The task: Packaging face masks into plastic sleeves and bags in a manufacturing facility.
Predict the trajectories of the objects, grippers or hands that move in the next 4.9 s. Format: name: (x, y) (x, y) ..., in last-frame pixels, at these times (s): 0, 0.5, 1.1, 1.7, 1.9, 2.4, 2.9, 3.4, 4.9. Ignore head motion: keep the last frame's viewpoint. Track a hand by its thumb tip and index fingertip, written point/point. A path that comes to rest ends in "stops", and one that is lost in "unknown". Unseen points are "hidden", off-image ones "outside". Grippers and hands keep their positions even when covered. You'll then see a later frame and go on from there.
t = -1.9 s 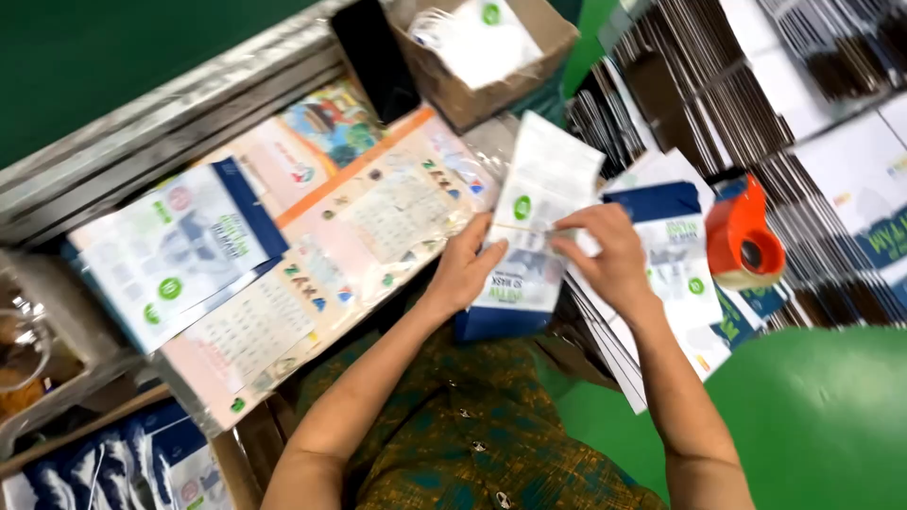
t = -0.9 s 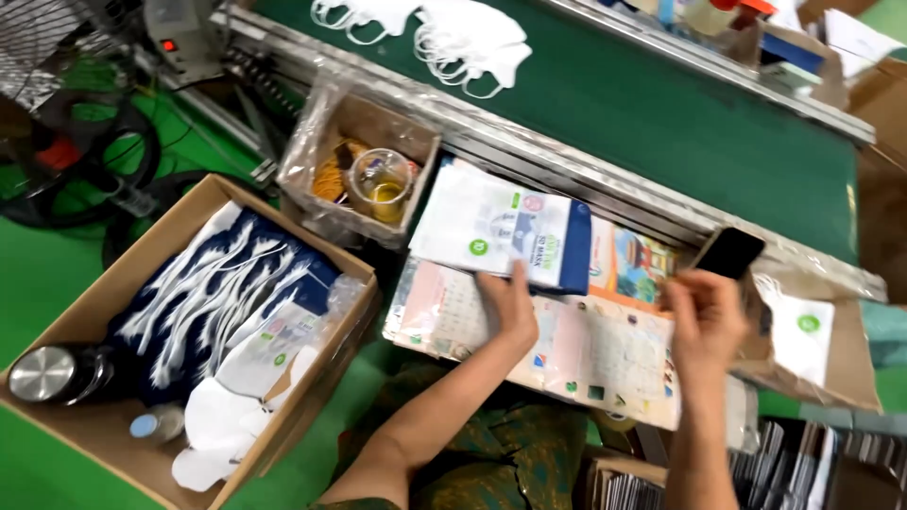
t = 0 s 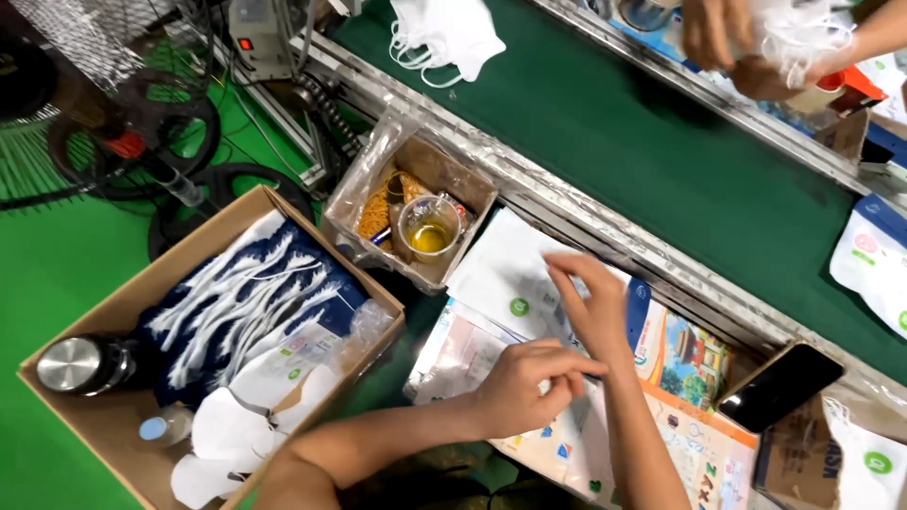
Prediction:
stack of white face masks: (444, 31) (444, 31) (444, 31) (444, 31) (444, 31) (444, 31) (444, 31) (629, 65) (690, 509)
left hand: (568, 381)/(598, 367) (604, 363)/(632, 357) (604, 176)/(627, 123) (597, 180)/(622, 131) (596, 179)/(621, 131) (601, 176)/(622, 134) (617, 150)/(652, 57) (581, 94)/(586, 65) outside/(673, 415)
right hand: (553, 270)/(550, 257) (631, 373)/(639, 362) (646, 381)/(651, 371) (639, 383)/(647, 374) (636, 383)/(645, 373) (636, 385)/(646, 376) (629, 385)/(638, 377) (648, 380)/(652, 372) (648, 482)/(663, 457)

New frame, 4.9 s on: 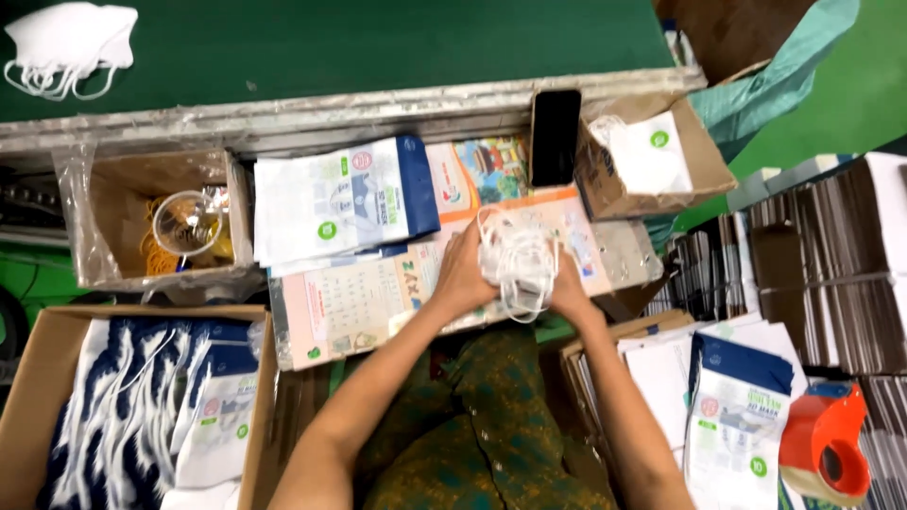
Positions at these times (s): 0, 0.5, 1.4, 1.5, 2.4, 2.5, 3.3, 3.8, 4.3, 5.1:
stack of white face masks: (517, 259) (514, 266) (523, 235) (520, 230) (540, 219) (534, 225) (567, 284) hidden hidden hidden
white and blue mask pouch: hidden hidden (353, 208) (348, 200) (423, 212) (435, 206) (515, 297) (523, 288) (545, 288) outside
left hand: (519, 289)/(485, 209) (515, 284)/(490, 211) (414, 181)/(398, 178) (416, 174)/(401, 174) (475, 215)/(473, 213) (467, 207)/(468, 191) (553, 278)/(547, 218) (539, 281)/(543, 263) (555, 273)/(550, 263) (426, 179)/(402, 124)
right hand: (521, 272)/(523, 249) (508, 279)/(522, 237) (505, 250)/(525, 210) (504, 252)/(528, 206) (512, 229)/(527, 204) (516, 229)/(523, 217) (549, 294)/(546, 277) (562, 290)/(552, 274) (559, 277)/(570, 272) (709, 135)/(684, 122)

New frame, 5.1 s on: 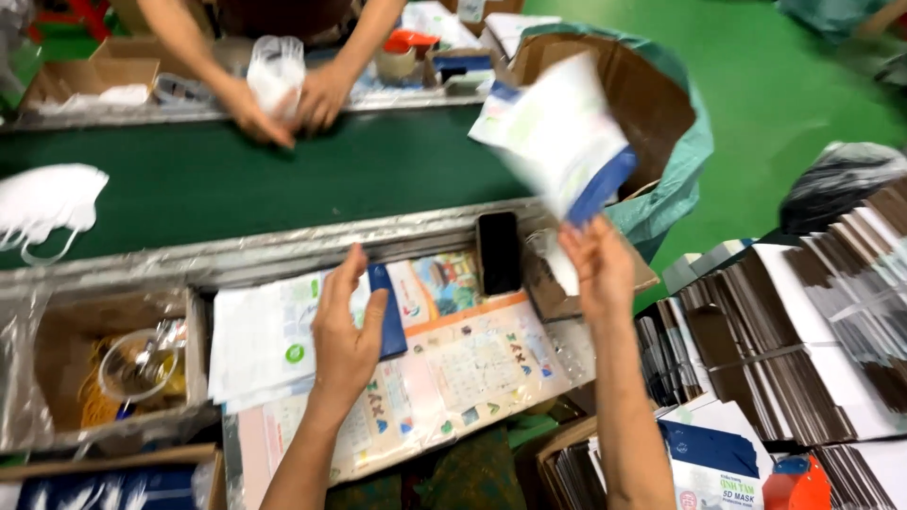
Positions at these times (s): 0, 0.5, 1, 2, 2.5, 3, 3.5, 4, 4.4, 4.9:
stack of white face masks: (50, 205) (50, 205) (50, 205) (50, 205) (50, 205) (50, 205) (146, 166) (385, 335) (460, 330) (446, 385)
left hand: (380, 289)/(356, 247) (412, 395)/(408, 378) (317, 399)/(288, 362) (314, 375)/(314, 348) (267, 268)/(269, 233) (275, 232)/(243, 174) (189, 190)/(177, 175) (369, 319)/(362, 279) (472, 393)/(454, 333) (459, 401)/(435, 351)
right hand: (605, 229)/(585, 222) (465, 315)/(455, 313) (378, 324)/(385, 297) (414, 303)/(412, 295) (409, 301)/(407, 296) (401, 297)/(399, 290) (410, 290)/(408, 283) (468, 323)/(457, 287) (505, 326)/(509, 306) (475, 403)/(470, 364)

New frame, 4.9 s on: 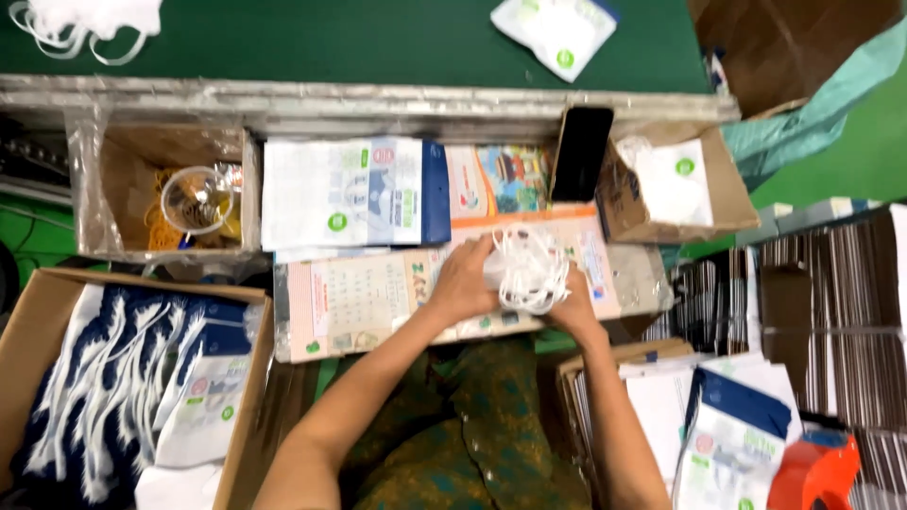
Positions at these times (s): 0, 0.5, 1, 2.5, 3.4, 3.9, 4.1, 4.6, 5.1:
stack of white face masks: (530, 269) (517, 310) (528, 255) (577, 281) hidden hidden hidden hidden hidden
white and blue mask pouch: hidden hidden (374, 201) (487, 196) (504, 281) (533, 253) (545, 247) (517, 213) (716, 23)
stack of white face masks: (88, 20) (88, 20) (88, 20) (88, 20) (88, 20) (88, 20) (88, 20) (88, 20) (230, 11)
left hand: (514, 292)/(504, 236) (497, 315)/(527, 303) (437, 188)/(426, 184) (497, 225)/(504, 188) (550, 293)/(555, 254) (574, 270)/(581, 252) (577, 260)/(578, 243) (521, 153)/(526, 131) (273, 43)/outside
right hand: (525, 298)/(530, 260) (510, 290)/(527, 222) (514, 270)/(539, 230) (546, 258)/(568, 236) (564, 295)/(564, 278) (586, 263)/(595, 265) (588, 261)/(596, 259) (586, 215)/(595, 222) (662, 184)/(663, 164)

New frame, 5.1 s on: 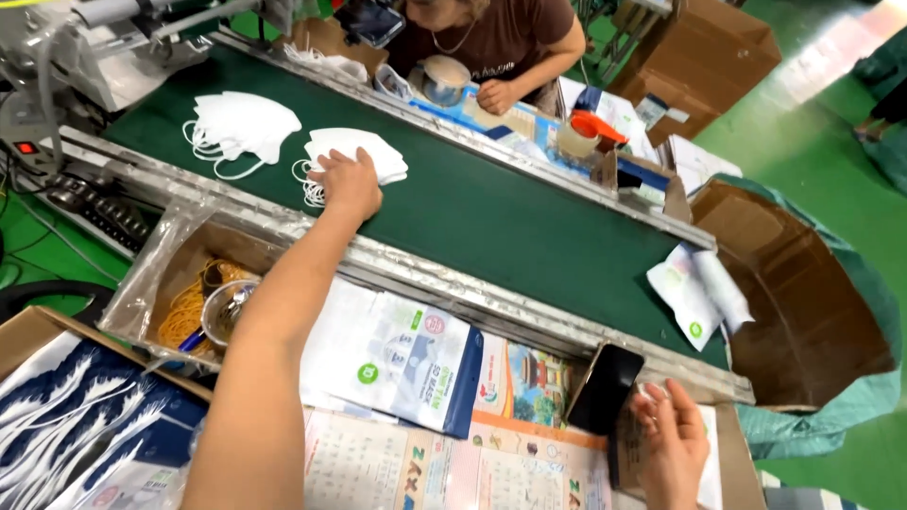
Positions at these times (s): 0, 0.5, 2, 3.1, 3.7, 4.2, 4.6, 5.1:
stack of white face masks: (354, 160) (555, 402) outside (544, 477) (563, 475) (514, 430) (524, 489) hidden
white and blue mask pouch: hidden hidden hidden (408, 351) (423, 343) (430, 358) (451, 390) (527, 471)
left hand: (368, 183)/(357, 146) (514, 358)/(523, 324) (513, 507)/(514, 449) (497, 384)/(471, 356) (474, 353)/(466, 348) (486, 393)/(480, 378) (503, 388)/(510, 345) (544, 472)/(538, 396)
right hand: (665, 404)/(667, 385) (578, 381)/(613, 323) (513, 490)/(535, 443) (525, 459)/(529, 446) (546, 456)/(560, 430) (512, 401)/(506, 392) (523, 418)/(541, 398) (564, 476)/(559, 461)

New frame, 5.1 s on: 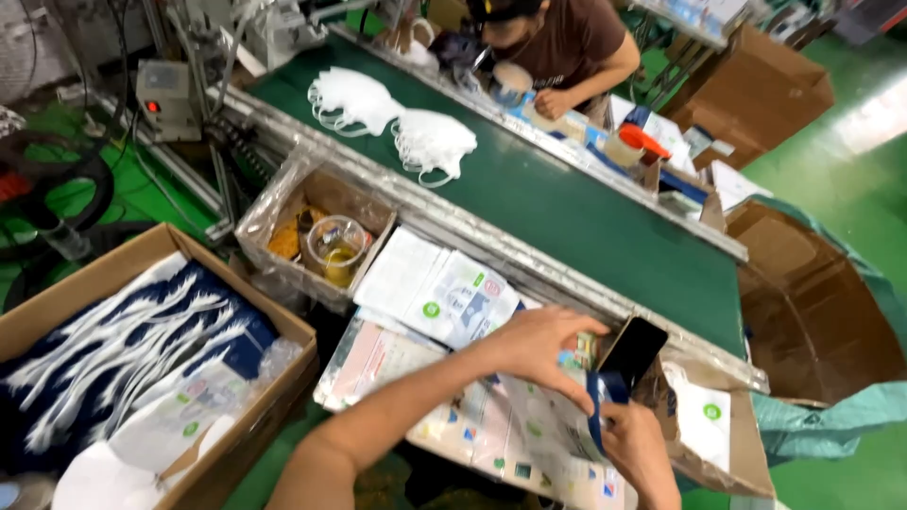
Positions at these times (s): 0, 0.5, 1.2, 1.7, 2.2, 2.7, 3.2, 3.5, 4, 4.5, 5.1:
white and blue mask pouch: (564, 411) (566, 379) (666, 289) hidden hidden hidden hidden hidden hidden hidden hidden
stack of white face masks: (432, 143) (432, 143) (432, 143) (435, 122) (593, 349) (629, 373) (574, 397) (563, 408) (574, 386) (581, 382) (571, 367)
white and blue mask pouch: hidden hidden hidden hidden hidden hidden hidden hidden (470, 295) (466, 297) (502, 335)
left hand: (588, 401)/(587, 340) (592, 381)/(593, 354) (549, 204)/(545, 162) (435, 136)/(430, 129) (585, 353)/(579, 323) (555, 403)/(564, 357) (564, 426)/(564, 372) (557, 434)/(552, 392) (546, 340)/(541, 323) (510, 320)/(503, 316) (564, 368)/(568, 302)
right hand: (593, 427)/(590, 415) (616, 388)/(617, 366) (701, 336)/(693, 342) (671, 361)/(674, 346) (617, 360)/(617, 324) (646, 393)/(665, 382) (555, 427)/(577, 390) (545, 433)/(556, 399) (541, 395)/(556, 380) (552, 399)/(569, 376) (564, 381)/(582, 356)

